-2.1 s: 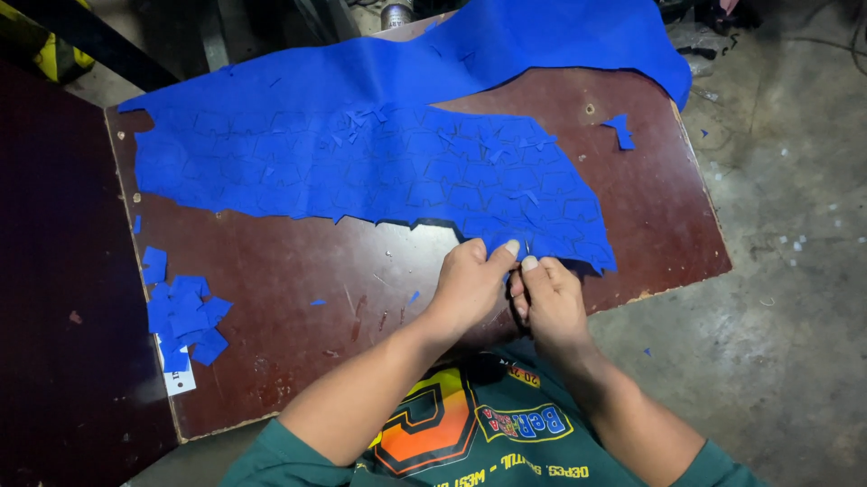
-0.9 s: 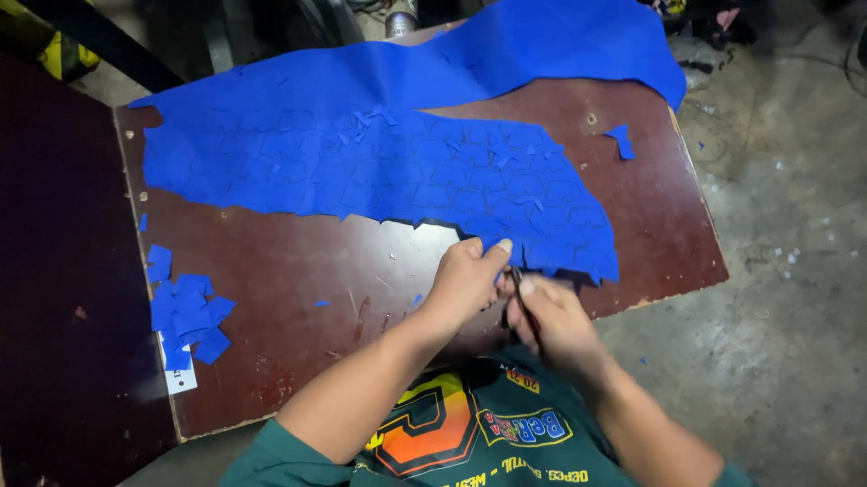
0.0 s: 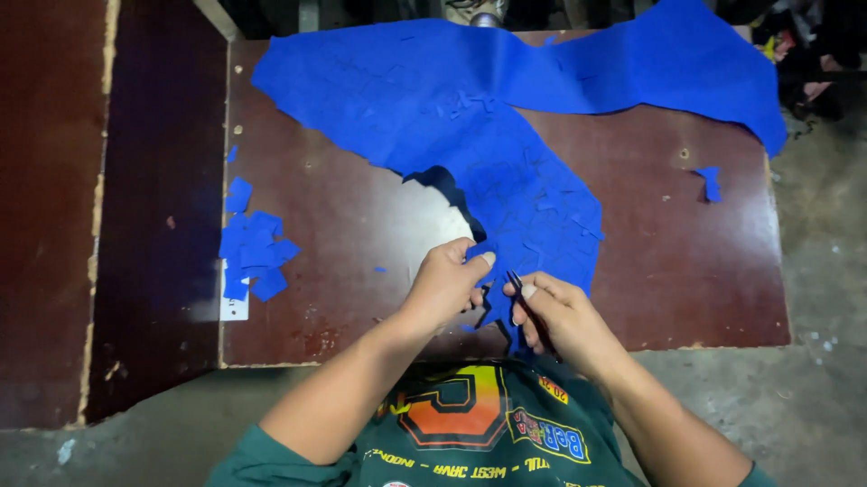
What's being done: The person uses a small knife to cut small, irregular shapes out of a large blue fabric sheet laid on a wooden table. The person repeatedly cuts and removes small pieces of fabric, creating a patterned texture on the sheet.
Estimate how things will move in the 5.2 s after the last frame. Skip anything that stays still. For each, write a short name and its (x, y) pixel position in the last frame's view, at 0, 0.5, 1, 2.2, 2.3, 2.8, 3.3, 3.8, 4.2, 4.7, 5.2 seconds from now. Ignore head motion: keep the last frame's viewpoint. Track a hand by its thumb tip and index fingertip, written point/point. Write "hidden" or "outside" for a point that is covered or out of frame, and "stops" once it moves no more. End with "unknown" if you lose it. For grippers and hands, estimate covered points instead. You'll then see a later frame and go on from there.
small red-handled snips: (522, 296) (494, 290) (490, 293) (480, 275) (480, 274) stops
left hand: (490, 259)/(494, 269) (459, 252)/(462, 258) (456, 248)/(459, 262) (462, 263)/(452, 270) (462, 264)/(454, 269) (461, 267)/(456, 269) (464, 273)/(458, 278) (466, 267)/(457, 280) (458, 262)/(460, 275) stops
right hand: (522, 285)/(505, 302) (493, 285)/(477, 297) (488, 281)/(470, 292) (482, 275)/(469, 287) (482, 276)/(469, 288) (484, 277)/(472, 285) (483, 273)/(474, 291) (478, 270)/(474, 292) stops

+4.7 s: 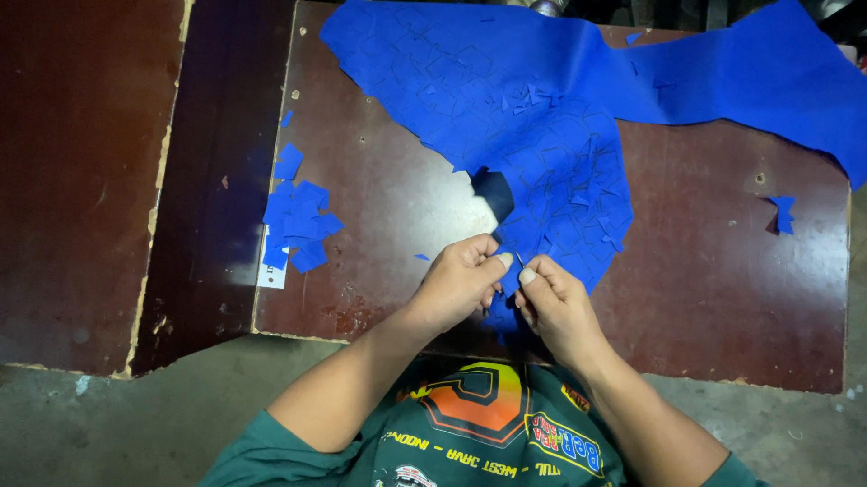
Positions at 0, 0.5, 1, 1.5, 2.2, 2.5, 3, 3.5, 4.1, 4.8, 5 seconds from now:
large blue fabric sheet: (547, 123) (548, 124) (546, 124) (544, 127) (637, 181) (646, 182) (656, 207) (656, 193) (651, 192) stops
small red-handled snips: (523, 269) (522, 270) (522, 271) (576, 249) (541, 288) (598, 241) (545, 251) (524, 262) stops
left hand: (505, 263)/(507, 277) (506, 262)/(507, 278) (504, 266)/(505, 277) (509, 260)/(508, 261) (521, 225)/(525, 220) (537, 219)/(537, 208) (508, 223)/(513, 214) (501, 231)/(500, 224) (498, 230)/(499, 224) stops
right hand: (524, 271)/(515, 291) (523, 271)/(516, 292) (522, 271)/(515, 292) (583, 248)/(565, 242) (558, 270)/(537, 258) (623, 223)/(608, 207) (551, 247)/(538, 234) (523, 252)/(509, 275) (523, 251)/(509, 265) (531, 254)/(512, 264) (524, 253)/(509, 264)

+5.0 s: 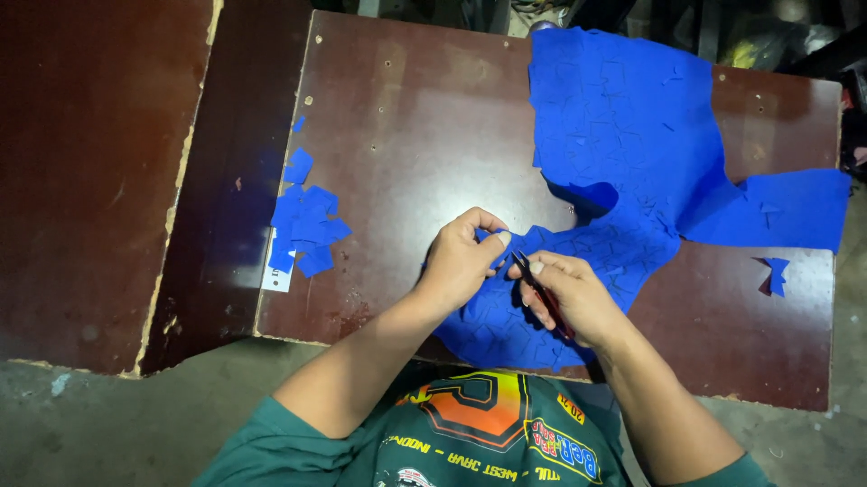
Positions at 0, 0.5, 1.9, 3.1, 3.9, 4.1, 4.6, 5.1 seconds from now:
large blue fabric sheet: (653, 208) (652, 206) (645, 204) (640, 197) (648, 196) (655, 208) (606, 204) (598, 229)
small red-handled snips: (532, 277) (520, 262) (519, 259) (517, 256) (529, 305) (521, 320) (684, 311) (586, 240)
small blue fabric piece: hidden hidden hidden (493, 247) (535, 229) (543, 225) (562, 215) (580, 207)
left hand: (505, 237)/(506, 235) (504, 240)/(507, 236) (499, 253)/(505, 232) (498, 257)/(497, 227) (537, 232)/(548, 208) (626, 167)/(629, 159) (544, 219)/(547, 215) (579, 189)/(577, 185)
right hand: (530, 265)/(514, 276) (522, 262)/(509, 274) (522, 261)/(508, 266) (521, 259)/(513, 268) (538, 305)/(522, 308) (526, 319)/(520, 322) (691, 305)/(671, 309) (597, 225)/(581, 220)

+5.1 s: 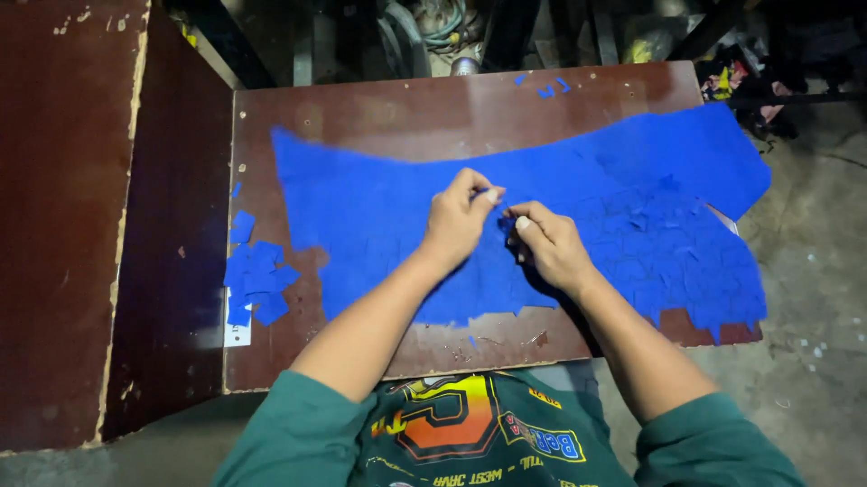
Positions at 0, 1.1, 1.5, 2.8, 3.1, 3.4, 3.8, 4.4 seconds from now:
small red-handled snips: (515, 235) (537, 226) (539, 225) (520, 232) (515, 239) stops
left hand: (493, 192)/(491, 189) (482, 198)/(479, 189) (507, 224)/(504, 221) (487, 212)/(486, 206) (488, 220)/(485, 215) (489, 221)/(486, 221) (490, 222)/(487, 226) (489, 221)/(487, 228)
right hand: (519, 220)/(506, 219) (512, 230)/(527, 194) (514, 225)/(529, 194) (524, 234)/(507, 225) (519, 237)/(501, 232) stops

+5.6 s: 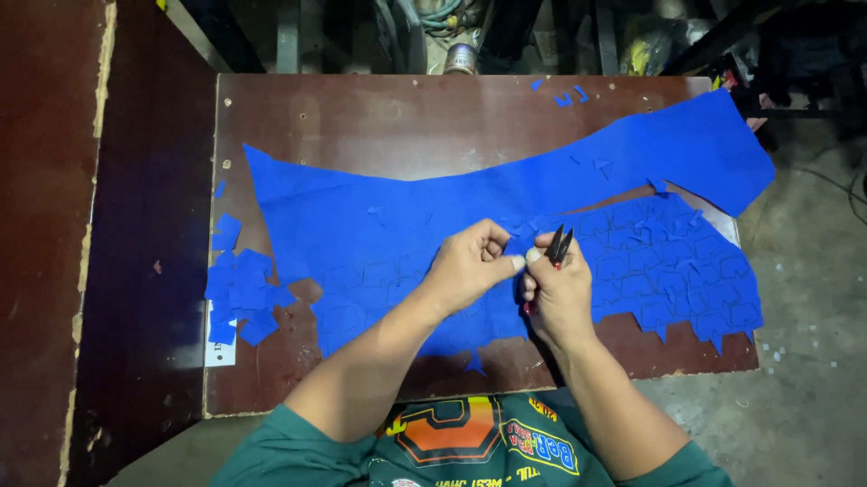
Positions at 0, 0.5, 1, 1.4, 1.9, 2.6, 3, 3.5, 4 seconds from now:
small red-handled snips: (553, 257) (523, 265) (517, 261) (516, 262) (514, 259) stops
small blue fabric piece: (519, 249) (490, 228) (497, 233) stops
left hand: (513, 263)/(511, 248) (494, 239)/(492, 236) (493, 244)/(493, 245) (490, 239)/(490, 244) (490, 240)/(490, 247) (493, 241)/(496, 246) stops
right hand: (529, 252)/(537, 242) (526, 255)/(505, 247) (521, 261)/(502, 262) (521, 259)/(500, 259) (519, 260)/(501, 264) (518, 255)/(500, 259) (517, 254)/(500, 261) (517, 255)/(500, 262) (521, 256)/(506, 267)

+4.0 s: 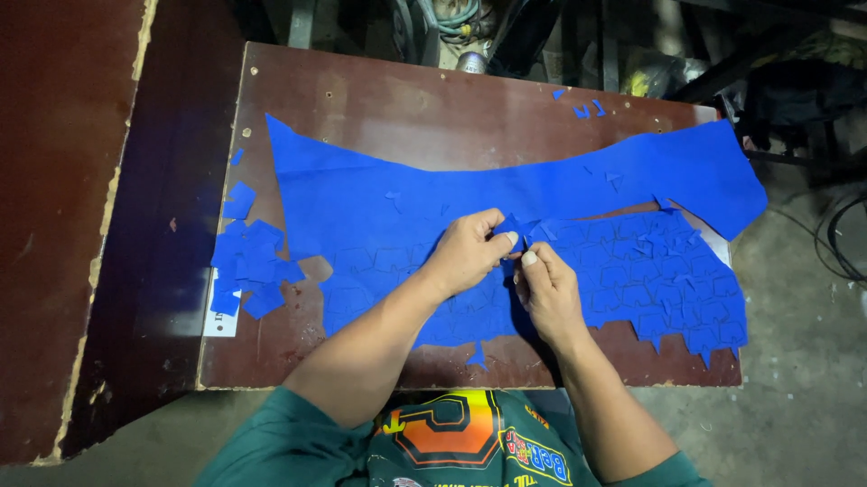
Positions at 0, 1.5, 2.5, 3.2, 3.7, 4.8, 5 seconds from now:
small red-handled snips: (526, 252) (549, 253) (537, 267) (522, 257) (520, 250) stops
small blue fabric piece: (513, 230) (521, 249) (514, 234) (517, 231) (522, 227) stops
left hand: (509, 241)/(509, 248) (513, 258)/(518, 250) (502, 222)/(501, 224) (502, 228)/(503, 228) (502, 234)/(505, 234) stops

